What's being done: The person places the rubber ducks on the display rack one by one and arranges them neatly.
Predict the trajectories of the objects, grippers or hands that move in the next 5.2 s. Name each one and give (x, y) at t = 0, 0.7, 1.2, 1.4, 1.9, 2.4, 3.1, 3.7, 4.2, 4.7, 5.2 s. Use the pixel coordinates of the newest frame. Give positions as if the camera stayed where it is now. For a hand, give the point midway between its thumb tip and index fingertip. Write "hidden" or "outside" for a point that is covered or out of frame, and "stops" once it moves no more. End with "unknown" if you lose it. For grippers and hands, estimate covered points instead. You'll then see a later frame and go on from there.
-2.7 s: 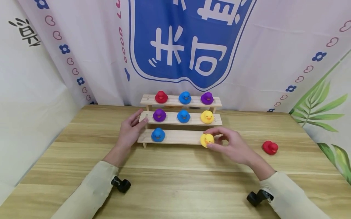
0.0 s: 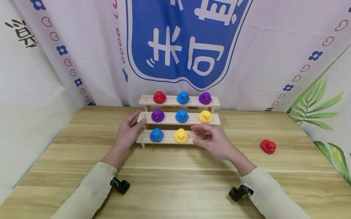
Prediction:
red rubber duck: (268, 147) (268, 147) (268, 147) (268, 147) (268, 147) (268, 147) (268, 147) (268, 145) (268, 145) (265, 139) (258, 134)
right hand: (187, 134) (199, 133) (215, 132) (222, 131) (236, 131) (248, 132) (262, 138) (263, 144) (262, 144) (259, 139) (253, 134)

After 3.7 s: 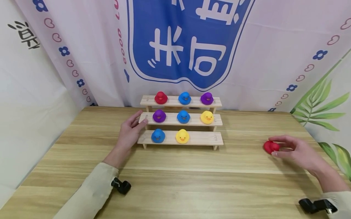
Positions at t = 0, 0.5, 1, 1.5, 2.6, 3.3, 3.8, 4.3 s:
red rubber duck: (271, 147) (271, 146) (268, 140) (260, 135) (239, 132) (226, 132) (222, 133) (215, 135)
right hand: (266, 145) (265, 145) (262, 140) (256, 135) (234, 133) (221, 133) (217, 133) (209, 136)

